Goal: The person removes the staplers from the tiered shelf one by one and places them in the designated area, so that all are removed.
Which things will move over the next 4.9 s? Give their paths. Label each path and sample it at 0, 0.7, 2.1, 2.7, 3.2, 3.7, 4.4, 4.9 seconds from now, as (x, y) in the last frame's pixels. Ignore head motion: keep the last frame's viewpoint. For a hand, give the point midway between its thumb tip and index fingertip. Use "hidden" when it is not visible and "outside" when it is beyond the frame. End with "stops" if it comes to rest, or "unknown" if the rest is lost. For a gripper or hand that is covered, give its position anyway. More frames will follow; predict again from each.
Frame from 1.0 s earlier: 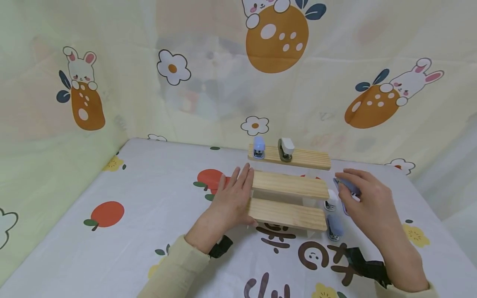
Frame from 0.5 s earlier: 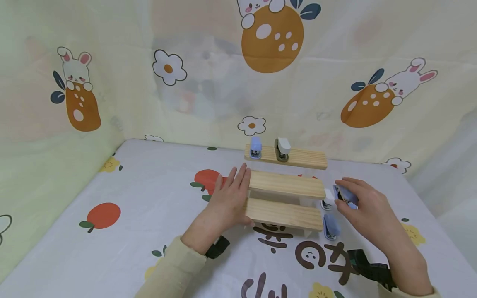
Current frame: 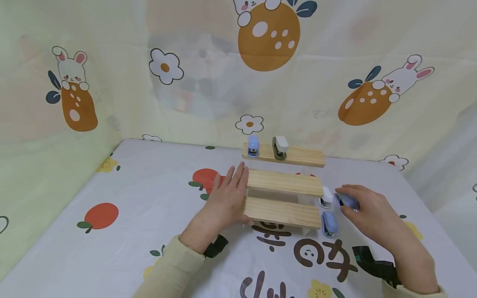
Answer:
blue mini stapler: (347, 200) (347, 219) (351, 222) stops
right hand: (342, 198) (345, 218) (351, 219) (350, 215) (340, 193) (327, 178) (301, 155) (284, 148)

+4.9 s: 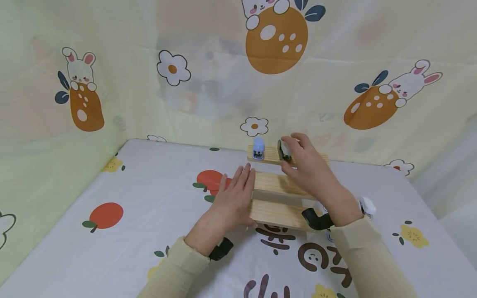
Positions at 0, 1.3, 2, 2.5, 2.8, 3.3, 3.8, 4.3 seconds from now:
gray and olive mini stapler: (285, 150) (284, 151) (289, 151) (306, 157) (312, 163) (325, 174) (346, 186) (368, 200)
right hand: (289, 151) (285, 147) (291, 149) (306, 154) (311, 159) (323, 170) (343, 182) (363, 195)

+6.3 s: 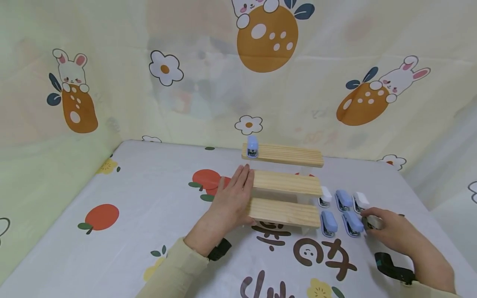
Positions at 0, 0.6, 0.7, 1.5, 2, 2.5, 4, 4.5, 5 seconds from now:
gray and olive mini stapler: (373, 222) (371, 222) (371, 223) (371, 230) stops
right hand: (368, 221) (366, 220) (366, 220) (368, 214) (362, 204) (347, 194) (268, 149) (253, 143) (253, 145)

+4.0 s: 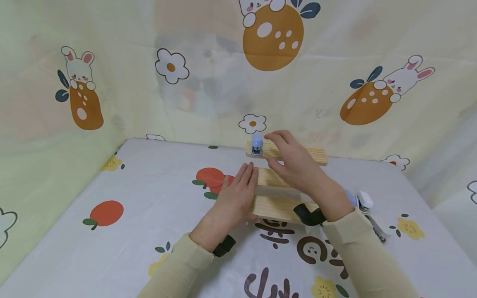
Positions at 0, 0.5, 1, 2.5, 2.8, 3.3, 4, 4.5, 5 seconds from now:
blue mini stapler: (257, 144) (257, 143) (256, 146) (270, 146) (276, 149) (289, 156) (309, 172) (328, 183) (344, 186)
right hand: (273, 147) (258, 141) (258, 143) (272, 144) (278, 148) (290, 156) (308, 172) (326, 181) (341, 183)

